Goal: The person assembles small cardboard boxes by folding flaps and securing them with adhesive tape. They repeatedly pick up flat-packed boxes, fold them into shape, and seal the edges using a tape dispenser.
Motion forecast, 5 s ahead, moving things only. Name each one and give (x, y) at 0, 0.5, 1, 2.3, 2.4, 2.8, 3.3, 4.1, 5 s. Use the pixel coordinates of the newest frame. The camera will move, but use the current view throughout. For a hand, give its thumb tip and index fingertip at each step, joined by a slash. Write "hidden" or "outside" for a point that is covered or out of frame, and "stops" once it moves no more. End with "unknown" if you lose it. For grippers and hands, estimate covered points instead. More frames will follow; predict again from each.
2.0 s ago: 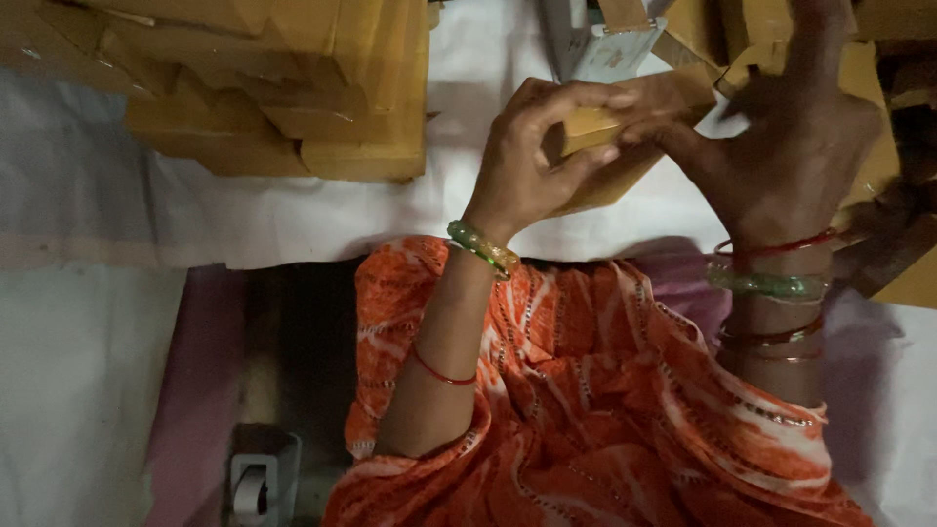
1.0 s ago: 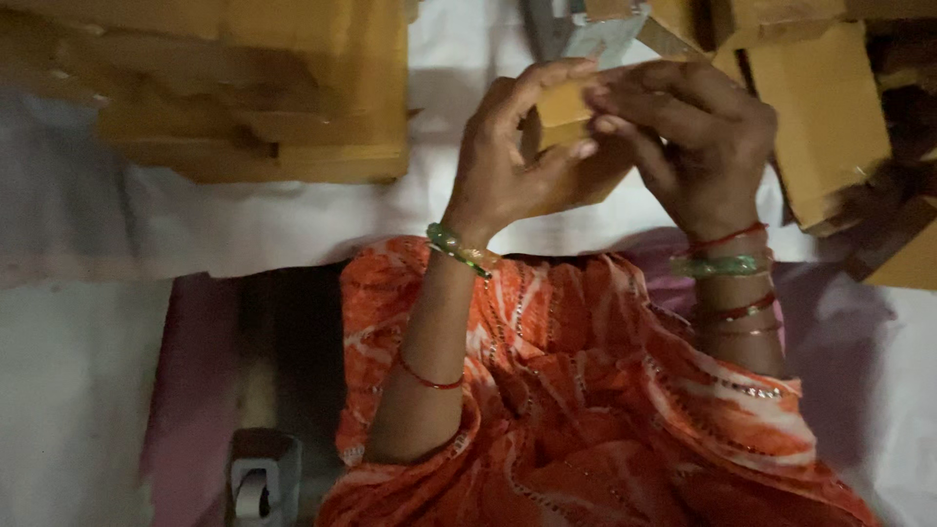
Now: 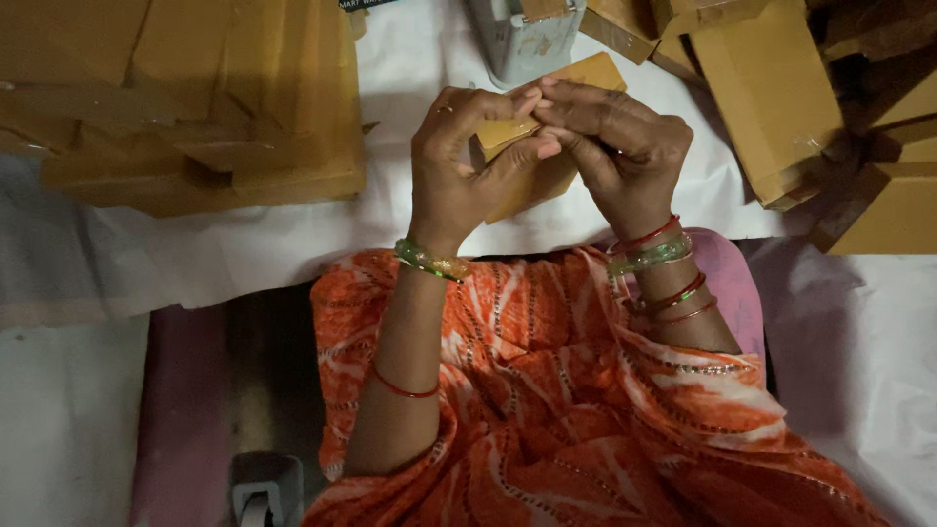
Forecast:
small brown cardboard box: (764, 95) (764, 95) (764, 95) (764, 95) (764, 95) (764, 95) (766, 72) (610, 80) (451, 132)
left hand: (552, 143)/(525, 111) (560, 139)/(531, 110) (552, 135)/(525, 115) (485, 136)/(453, 98) (492, 141)/(460, 101) (494, 144)/(465, 105) (492, 147)/(470, 110) (476, 156)/(467, 129) (462, 134)/(419, 89)
right hand: (550, 129)/(550, 104) (567, 118)/(587, 79) (591, 98)/(590, 83) (879, 39)/(879, 47) (829, 49)/(854, 48) (733, 102)/(811, 67) (696, 137)/(790, 76) (646, 128)/(646, 115) (475, 202)/(481, 134)

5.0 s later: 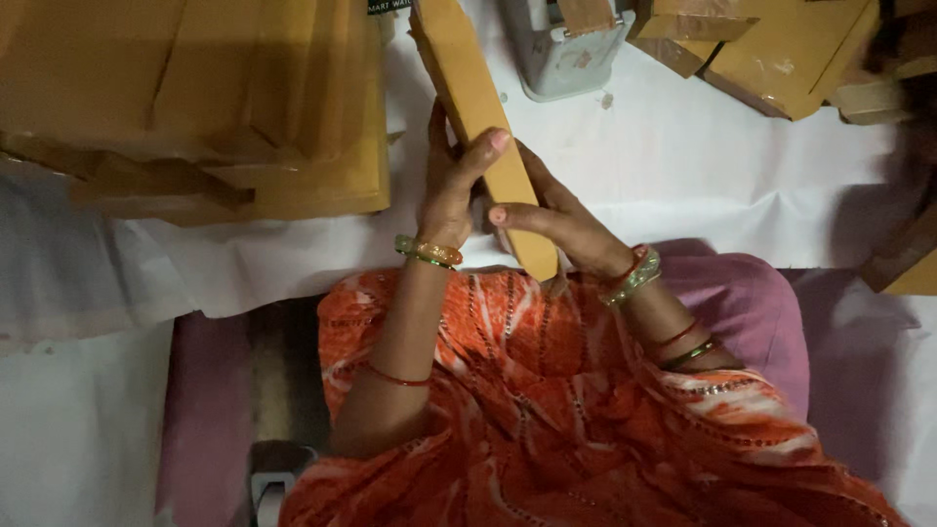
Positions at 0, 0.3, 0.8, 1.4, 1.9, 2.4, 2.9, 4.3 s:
small brown cardboard box: (483, 139) (474, 174) (491, 137) (496, 128) (485, 119) (474, 131) (607, 93) (594, 105)
left hand: (493, 141)/(453, 98) (444, 123)/(430, 90) (509, 152)/(495, 109) (530, 155)/(515, 114) (514, 142)/(499, 108) (430, 119)/(454, 96) (436, 112)/(451, 117) (582, 114)/(508, 26)
right hand: (503, 208)/(511, 142) (497, 259)/(483, 179) (517, 233)/(515, 123) (523, 217)/(517, 109) (523, 238)/(519, 118) (551, 284)/(531, 121) (654, 120)/(693, 100) (641, 102)/(716, 26)

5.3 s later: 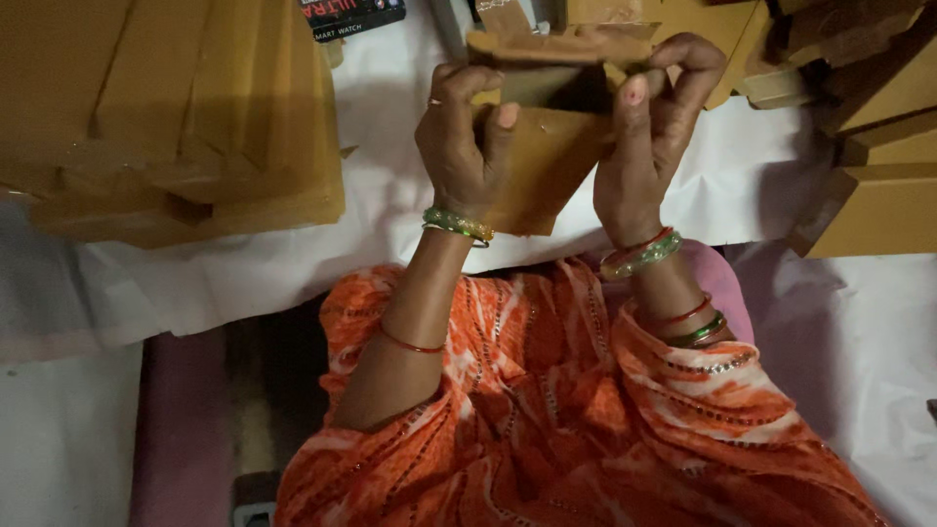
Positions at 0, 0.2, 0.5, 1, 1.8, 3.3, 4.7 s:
small brown cardboard box: (548, 139) (548, 144) (541, 151) (541, 159) (543, 159) (519, 122) (525, 153)
left hand: (510, 103)/(490, 76) (520, 120)/(494, 79) (510, 105)/(474, 78) (496, 110)/(513, 78) (546, 154)/(524, 94) (474, 105)/(439, 61) (465, 128)/(464, 120)
right hand: (652, 94)/(627, 36) (656, 101)/(635, 53) (599, 83)/(610, 69) (578, 98)/(579, 91) (566, 155)/(579, 114) (540, 137)/(591, 33) (568, 117)/(571, 94)

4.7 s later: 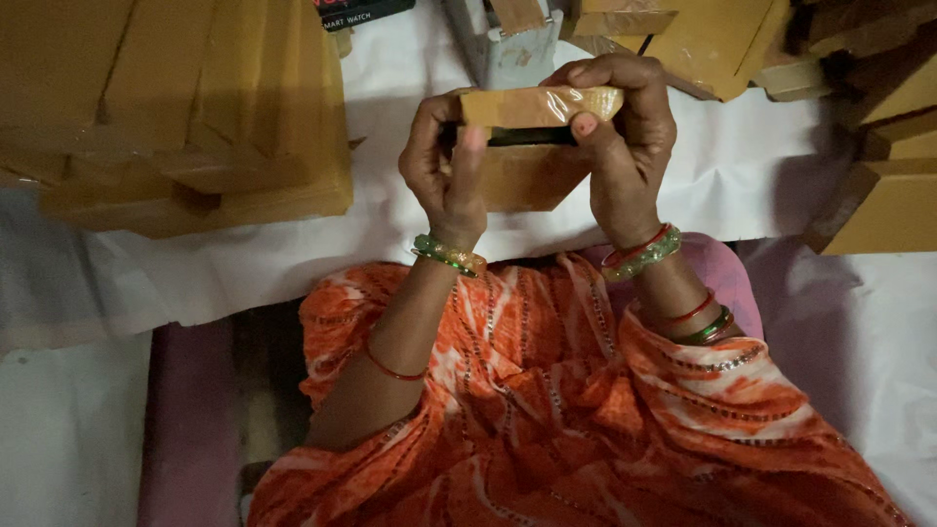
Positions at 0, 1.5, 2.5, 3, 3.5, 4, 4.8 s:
small brown cardboard box: (536, 149) (529, 147) (468, 166) (511, 245) (547, 171) (488, 158) (460, 120)
strip of brown tape: hidden (517, 12) (537, 5) outside outside (549, 29) hidden
left hand: (475, 123)/(475, 115) (532, 140)/(504, 125) (435, 96)/(414, 85) (534, 159)/(527, 107) (535, 86)/(516, 56) (466, 66)/(458, 44) (420, 62)/(396, 26)
right hand: (581, 113)/(585, 89) (559, 141)/(572, 128) outside/(572, 7) outside outside (555, 40)/(571, 46) (588, 39)/(601, 43)

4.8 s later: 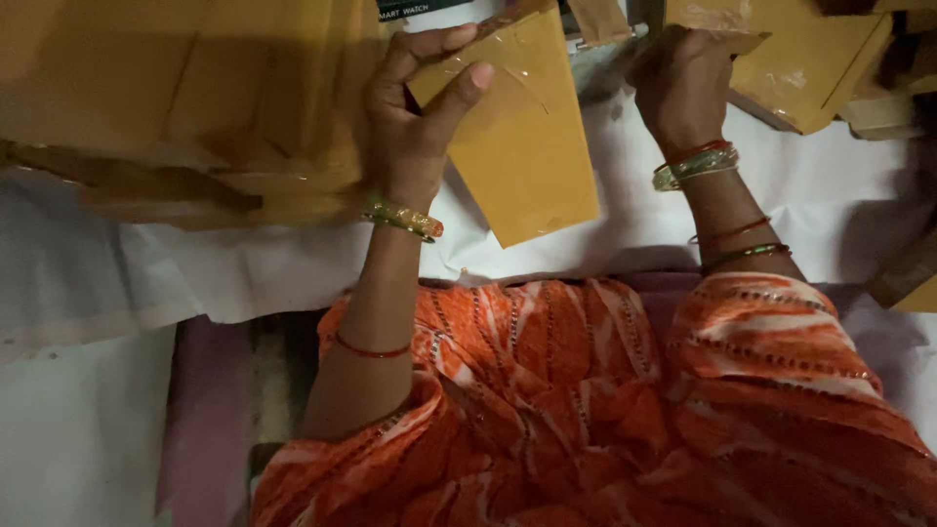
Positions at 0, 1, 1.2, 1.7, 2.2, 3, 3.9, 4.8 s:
small brown cardboard box: (515, 132) (548, 126) (548, 129) (546, 130) (551, 144) (559, 145) (569, 148) (559, 97)
strip of brown tape: hidden (589, 83) (586, 83) hidden hidden (574, 111) (582, 150) hidden
left hand: (483, 77)/(463, 44) (579, 127)/(555, 72) (578, 122)/(562, 82) (535, 79)/(527, 56) (570, 137)/(539, 89) (558, 119)/(552, 86) (491, 106)/(492, 107) (561, 77)/(545, 42)
right hand: (641, 61)/(653, 65) (580, 104)/(596, 97) (587, 111)/(673, 20) (557, 144)/(574, 97) (560, 142)/(562, 94) (615, 88)/(593, 83) (605, 134)/(587, 83) (579, 96)/(594, 31)

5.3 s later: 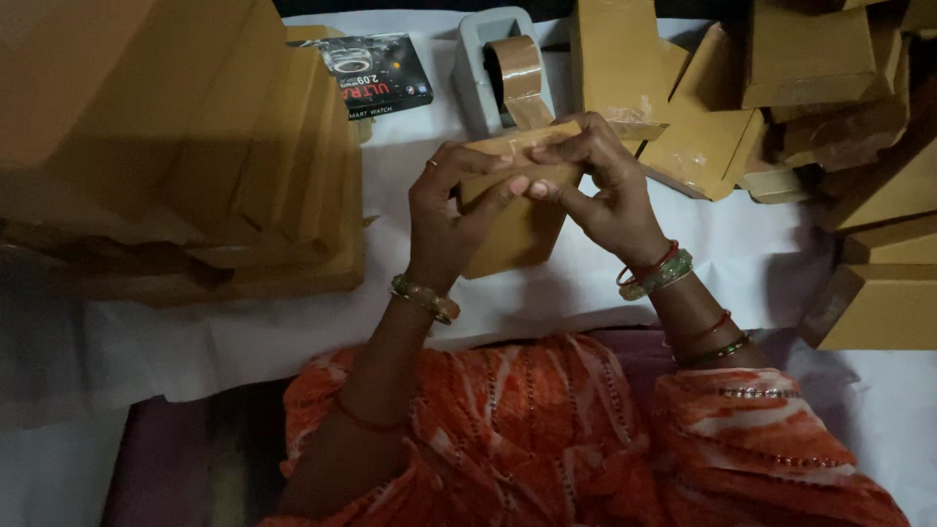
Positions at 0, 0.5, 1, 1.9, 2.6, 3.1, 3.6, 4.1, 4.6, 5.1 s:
small brown cardboard box: (515, 202) (504, 199) (497, 198) (503, 204) (495, 200) (490, 204) (494, 208) (496, 210) (502, 217) (502, 217)
strip of brown tape: (530, 113) (534, 114) (533, 110) (555, 130) (510, 183) (489, 177) (500, 171) (511, 172) hidden hidden
left hand: (519, 183)/(499, 169) (503, 205)/(479, 197) (498, 205)/(470, 194) (503, 201)/(477, 184) (512, 215)/(480, 175) (502, 207)/(477, 176) (524, 222)/(476, 188) (474, 185)/(457, 177) (517, 221)/(494, 168) (512, 208)/(492, 181)
right hand: (542, 188)/(549, 164) (560, 111)/(562, 109) (543, 102)/(549, 107) (557, 155)/(562, 152) (548, 205)/(554, 187) (520, 201)/(521, 189) (523, 201)/(534, 174) (535, 193)/(552, 173) (513, 217)/(498, 189) (528, 198)/(519, 182)

